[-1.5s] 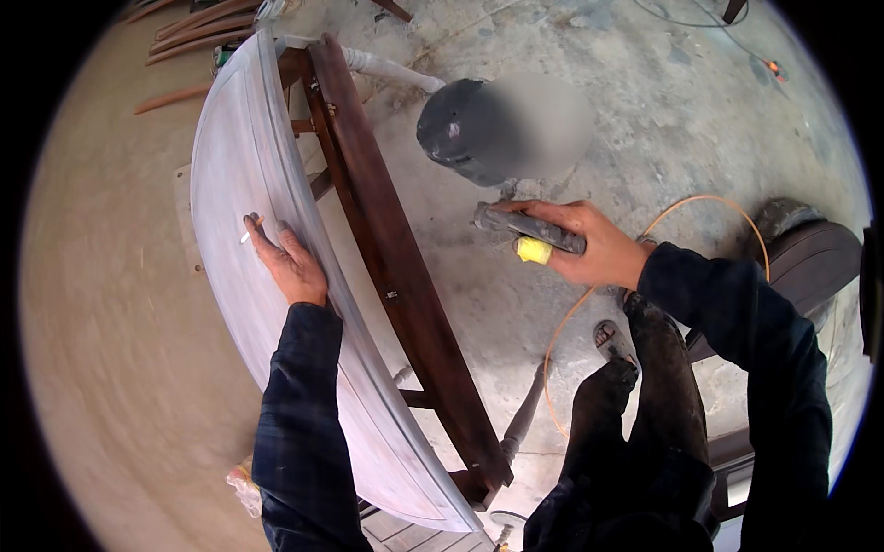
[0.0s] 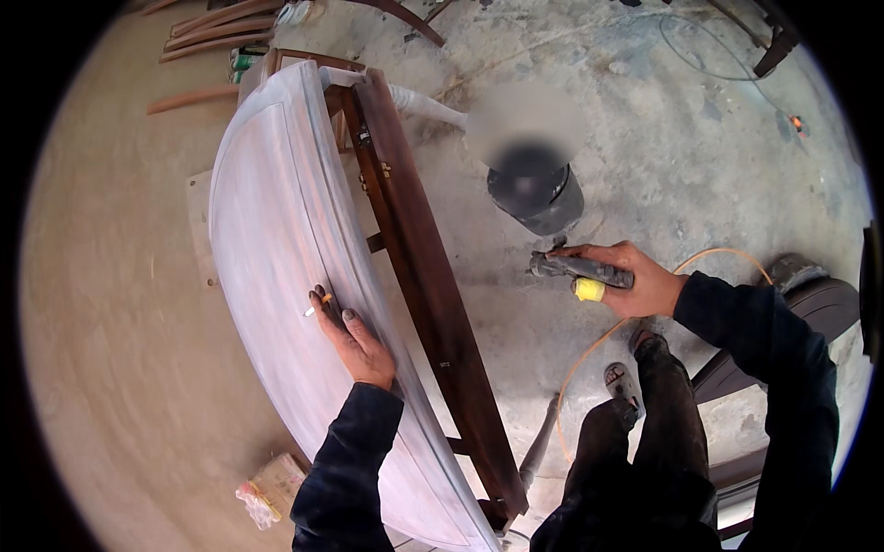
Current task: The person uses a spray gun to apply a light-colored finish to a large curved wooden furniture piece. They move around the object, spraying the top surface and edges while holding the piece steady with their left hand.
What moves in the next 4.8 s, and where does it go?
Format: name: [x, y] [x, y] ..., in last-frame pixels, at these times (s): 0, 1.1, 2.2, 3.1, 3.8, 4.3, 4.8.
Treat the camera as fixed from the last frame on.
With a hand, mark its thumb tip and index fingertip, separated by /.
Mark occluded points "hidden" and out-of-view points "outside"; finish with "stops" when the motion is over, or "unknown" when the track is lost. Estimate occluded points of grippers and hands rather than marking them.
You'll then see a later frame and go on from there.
spray gun with black paint cup: [552, 235] [507, 142] outside [363, 3] outside outside [350, 20]
cigarette: [316, 306] [321, 308] [253, 130] [257, 141] stops
orange air hose: [691, 258] [564, 378] outside [374, 14] [411, 46] [365, 2] outside
left hand: [345, 314]/[313, 294] [349, 319]/[317, 296] [281, 125]/[252, 124] [284, 133]/[258, 139] [281, 130]/[257, 140] [277, 135]/[254, 145] [272, 134]/[250, 140]
right hand: [578, 292]/[556, 260] [532, 201]/[509, 171] outside outside/[367, 4] outside/[423, 3] outside [389, 13]/[353, 12]

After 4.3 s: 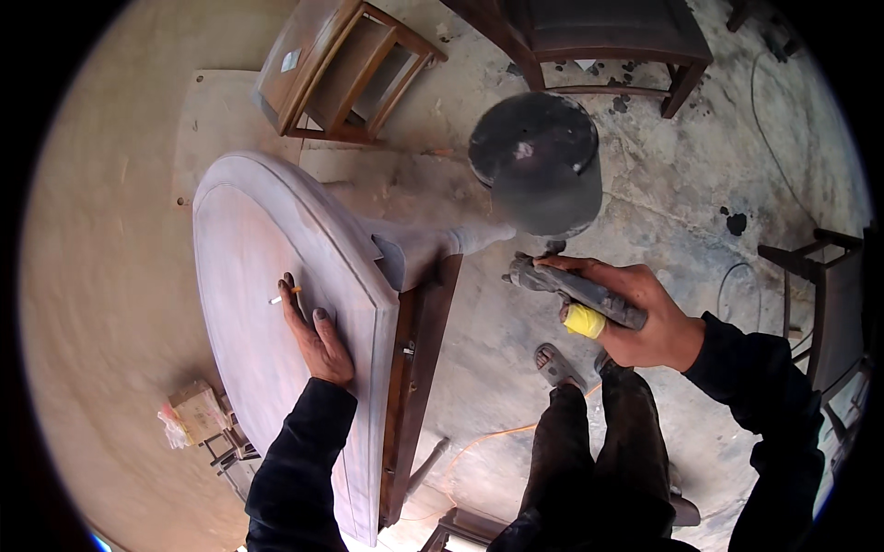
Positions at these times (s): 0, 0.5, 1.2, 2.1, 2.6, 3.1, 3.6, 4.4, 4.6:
spray gun with black paint cup: [550, 232] [474, 290] [459, 259] [448, 250] [449, 274] [469, 307] [447, 272] [485, 374] [468, 376]
orange air hose: [497, 433] [653, 344] [499, 400] [501, 406] [646, 351] [649, 353] [644, 359] [467, 472] [463, 479]
left hand: [317, 311]/[281, 283] [312, 313]/[277, 280] [312, 313]/[277, 281] [311, 312]/[275, 281] [306, 313]/[275, 281] [306, 309]/[274, 280] [308, 308]/[275, 278] [307, 283]/[274, 255] [309, 283]/[274, 252]
right hand: [568, 321]/[543, 267] [513, 383]/[485, 324] [487, 354]/[466, 304] [468, 350]/[447, 299] [482, 370]/[458, 321] [500, 397]/[478, 336] [478, 371]/[455, 316] [462, 439]/[464, 410] [445, 428]/[447, 399]

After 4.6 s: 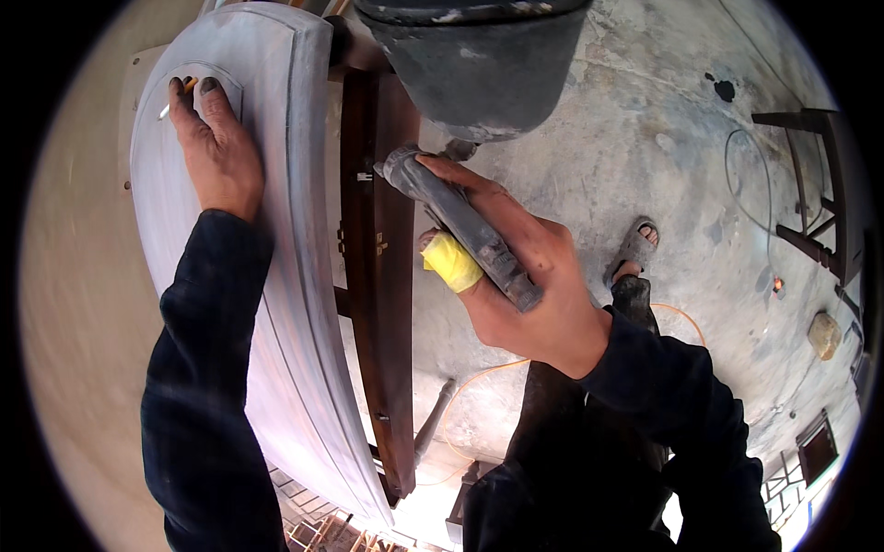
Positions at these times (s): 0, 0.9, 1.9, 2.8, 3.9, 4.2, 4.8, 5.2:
spray gun with black paint cup: [463, 124] [538, 0] [789, 190] [793, 168] [841, 228] [856, 224] hidden [855, 232]
cigarette: [177, 98] [178, 89] outside [705, 492] hidden hidden hidden hidden
long dark brown hinged wooden table flap: [389, 269] [389, 269] [389, 269] [389, 269] [416, 305] [417, 325] [422, 359] [413, 363]
orange air hose: [497, 367] [606, 326] [623, 393] [711, 269] [523, 405] [456, 441] [458, 458] [431, 475]
left hand: [210, 82]/[178, 80] [215, 109]/[182, 99] [433, 49]/outside unknown
right hand: [438, 260]/[432, 187] [570, 137]/[535, 47] [770, 258]/[774, 201] [772, 241]/[774, 184] [816, 313]/[811, 253] [835, 318]/[825, 263] [837, 360]/[829, 333] [782, 386]/[780, 350]

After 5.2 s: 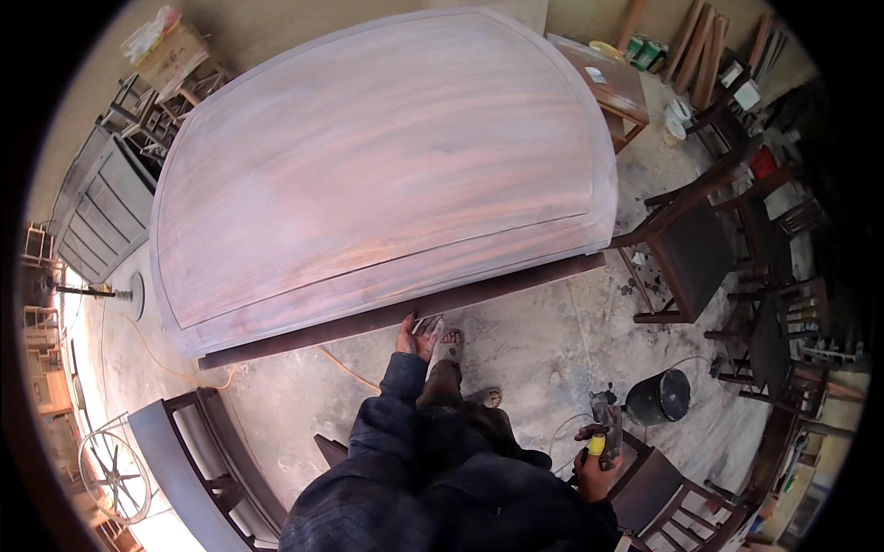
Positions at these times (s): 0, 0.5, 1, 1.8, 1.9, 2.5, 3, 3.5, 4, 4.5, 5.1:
spray gun with black paint cup: [635, 408] [643, 404] [647, 362] [629, 340] [634, 337] [618, 344] [609, 349] [565, 364] [587, 364] [556, 371] [599, 358]
long dark brown hinged wooden table flap: [412, 310] [418, 299] [410, 282] [399, 260] stops
orange air hose: [348, 370] [439, 409] [476, 434] [506, 421] [505, 421] [511, 416] [496, 418] [455, 418] [444, 418] [435, 412] [518, 448]
left hand: [409, 317]/[418, 313] [396, 311]/[406, 307] [387, 298]/[400, 297] [398, 473]/[390, 469] [406, 478]/[398, 473] [407, 490]/[399, 486] [336, 410]/[329, 391] [385, 273]/[401, 243] [385, 284]/[407, 256] stops
right hand: [589, 438]/[592, 430] [598, 427]/[616, 406] [611, 386]/[627, 363] [601, 368]/[614, 346] [607, 362]/[619, 341] [594, 371]/[605, 349] [583, 372]/[596, 352] [536, 391]/[547, 371] [552, 383]/[567, 365] [522, 397]/[536, 377] [559, 376]/[575, 360]

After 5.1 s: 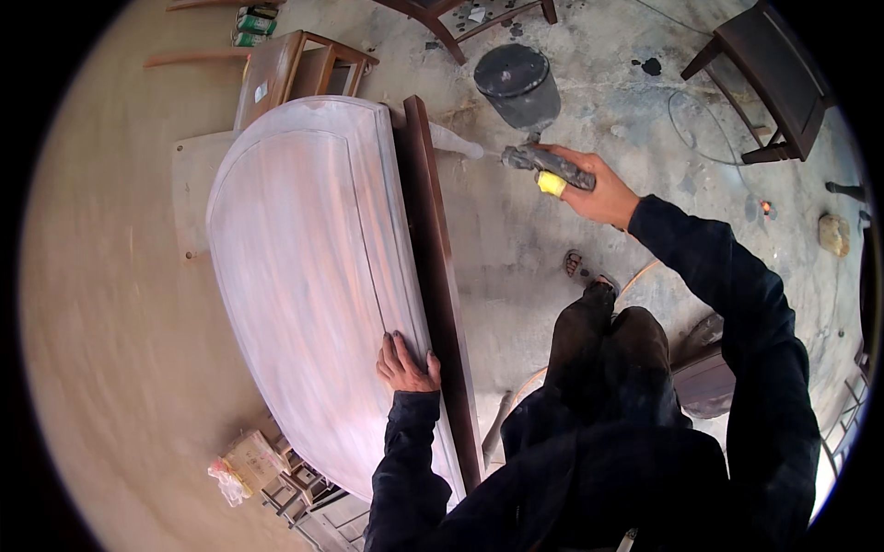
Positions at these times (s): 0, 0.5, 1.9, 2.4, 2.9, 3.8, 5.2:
spray gun with black paint cup: [528, 124] [555, 310] [549, 393] [561, 295] [556, 411] [560, 401] [544, 483]
orange air hose: [638, 273] [666, 300] [645, 355] [653, 357] [628, 373] [621, 394] [580, 454]
left hand: [427, 355]/[396, 336] [423, 348]/[393, 330] [423, 335]/[393, 322] [424, 333]/[394, 320] [422, 331]/[393, 319] [422, 325]/[394, 315] [430, 456]/[414, 447]
right hand: [546, 190]/[529, 160] [575, 357]/[556, 331] [568, 430]/[552, 411] [562, 347]/[552, 316] [567, 448]/[554, 430] [564, 437]/[553, 417] [548, 507]/[539, 494]

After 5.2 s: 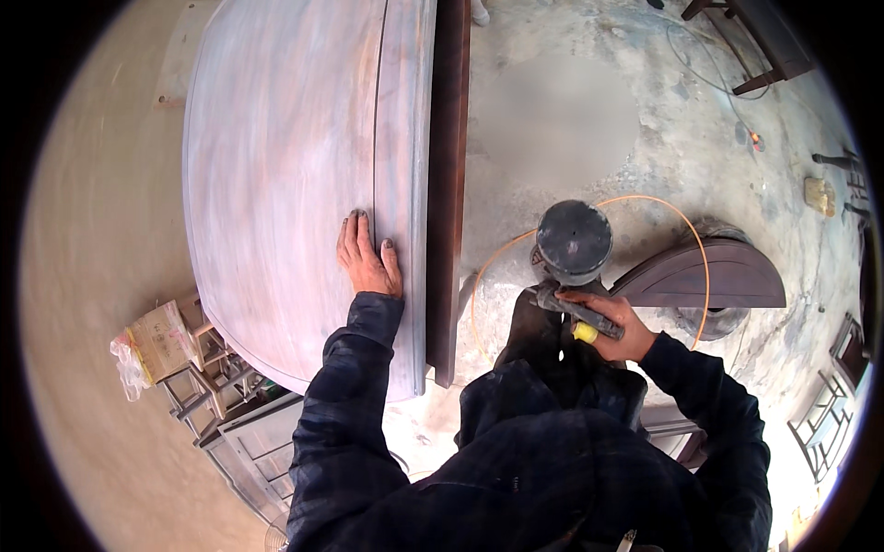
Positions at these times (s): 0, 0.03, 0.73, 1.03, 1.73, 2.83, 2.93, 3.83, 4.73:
spray gun with black paint cup: [570, 273] [569, 279] [588, 253] [565, 338] [541, 384] [518, 405] [525, 389] [550, 389] [550, 316]
orange air hose: [628, 197] [628, 196] [651, 215] [623, 254] [625, 278] [670, 309] [672, 309] [670, 294] [642, 260]
left hand: [383, 241]/[363, 214] [383, 241]/[363, 213] [384, 237]/[362, 210] [386, 223]/[361, 202] [384, 220]/[360, 201] [377, 217]/[356, 196] [377, 218]/[356, 197] [397, 213]/[376, 190] [385, 227]/[360, 208]
right hand: [576, 330]/[562, 297] [575, 338]/[560, 306] [583, 302]/[574, 276] [561, 386]/[553, 362] [545, 428]/[533, 404] [539, 444]/[524, 427] [537, 433]/[528, 414] [543, 437]/[539, 410] [555, 366]/[544, 338]

